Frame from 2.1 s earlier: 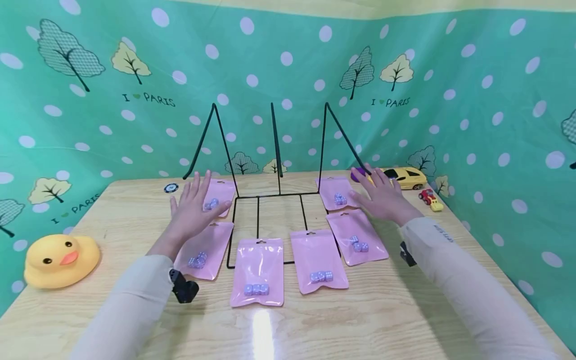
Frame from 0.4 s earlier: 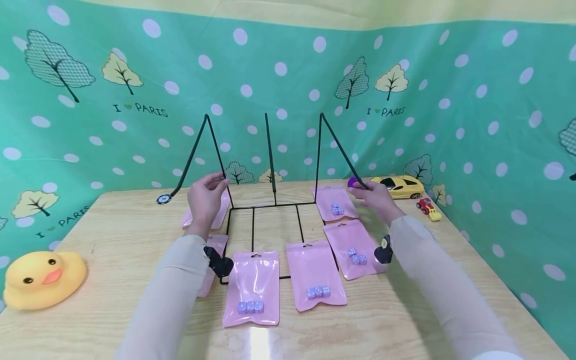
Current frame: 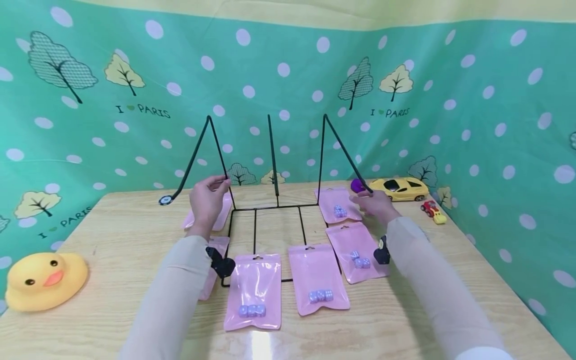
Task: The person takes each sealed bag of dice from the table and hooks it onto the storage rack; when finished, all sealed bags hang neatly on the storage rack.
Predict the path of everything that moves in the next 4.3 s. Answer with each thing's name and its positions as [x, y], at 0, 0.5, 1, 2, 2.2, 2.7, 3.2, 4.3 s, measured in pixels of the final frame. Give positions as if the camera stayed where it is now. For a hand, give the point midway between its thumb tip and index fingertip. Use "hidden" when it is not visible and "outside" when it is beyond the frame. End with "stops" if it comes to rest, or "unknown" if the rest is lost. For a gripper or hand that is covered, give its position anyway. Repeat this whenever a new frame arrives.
pink sealed bag of dice: [338, 205] [338, 205] [338, 206] [338, 203] [339, 202] [343, 197] [350, 197] [357, 233]
right hand: [353, 198] [349, 202] [348, 204] [346, 202] [346, 199] [349, 195] [356, 196] [371, 235]

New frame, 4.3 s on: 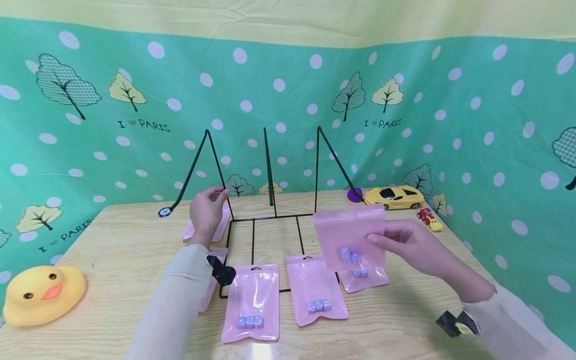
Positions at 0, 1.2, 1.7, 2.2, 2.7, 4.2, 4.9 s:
pink sealed bag of dice: [350, 238] [355, 227] [343, 208] [335, 189] [329, 177] [322, 164] [321, 159]
right hand: [365, 241] [370, 227] [354, 205] [347, 183] [338, 173] [329, 161] [337, 177]

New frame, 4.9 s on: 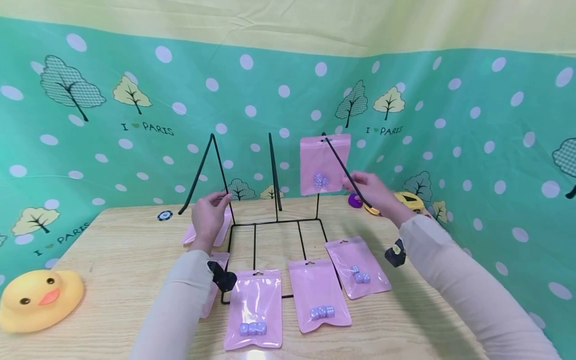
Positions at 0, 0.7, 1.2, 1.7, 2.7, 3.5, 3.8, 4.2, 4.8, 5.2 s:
pink sealed bag of dice: [357, 268] [357, 268] [359, 268] [361, 266] [364, 262] [371, 257] [375, 256] [385, 242] [396, 251] [398, 231]
right hand: [340, 183] [351, 226] [353, 247] [356, 247] [366, 240] [375, 234] [381, 232] [388, 229] [393, 227] [394, 210]

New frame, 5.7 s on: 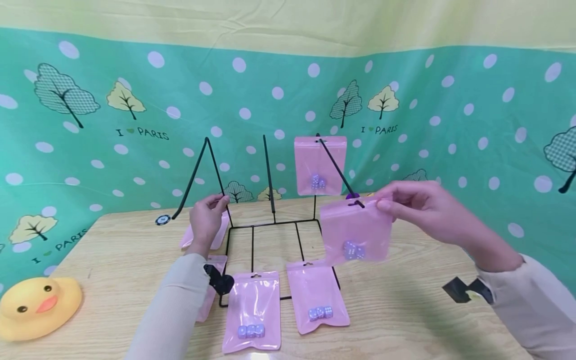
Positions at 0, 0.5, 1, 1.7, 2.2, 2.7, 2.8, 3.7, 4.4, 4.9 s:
pink sealed bag of dice: [356, 231] [352, 218] [342, 200] [327, 179] [323, 172] [319, 167] stops
right hand: [375, 207] [369, 192] [356, 176] [341, 156] [337, 150] [335, 147] [335, 147] [339, 193] [316, 259] [317, 270]

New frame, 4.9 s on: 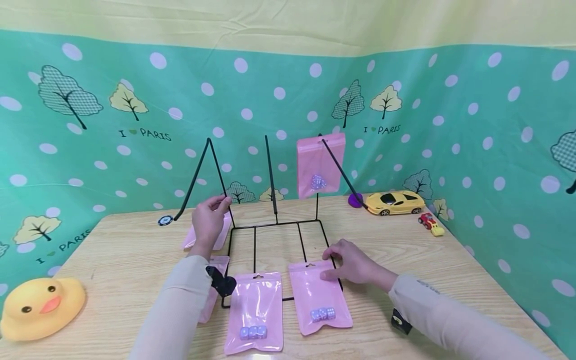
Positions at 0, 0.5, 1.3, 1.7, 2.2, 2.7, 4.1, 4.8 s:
pink sealed bag of dice: [320, 297] [320, 295] [318, 295] [316, 294] [312, 287] [310, 272] [275, 248] [272, 221]
right hand: [320, 271] [322, 273] [318, 272] [321, 273] [323, 261] [324, 257] [297, 219] [292, 195]

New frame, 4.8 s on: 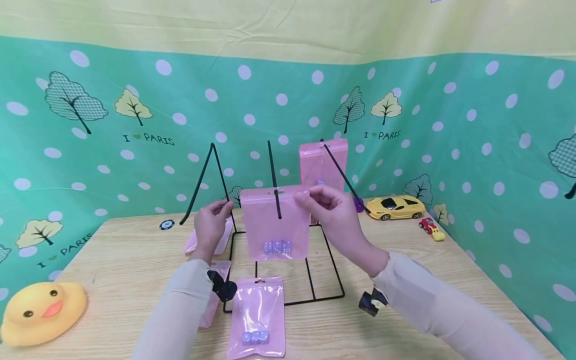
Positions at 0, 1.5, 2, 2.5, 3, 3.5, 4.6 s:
pink sealed bag of dice: [275, 224] [271, 175] stops
right hand: [295, 199] [282, 153] [281, 151] [286, 157] [294, 190] [281, 259] [272, 291]

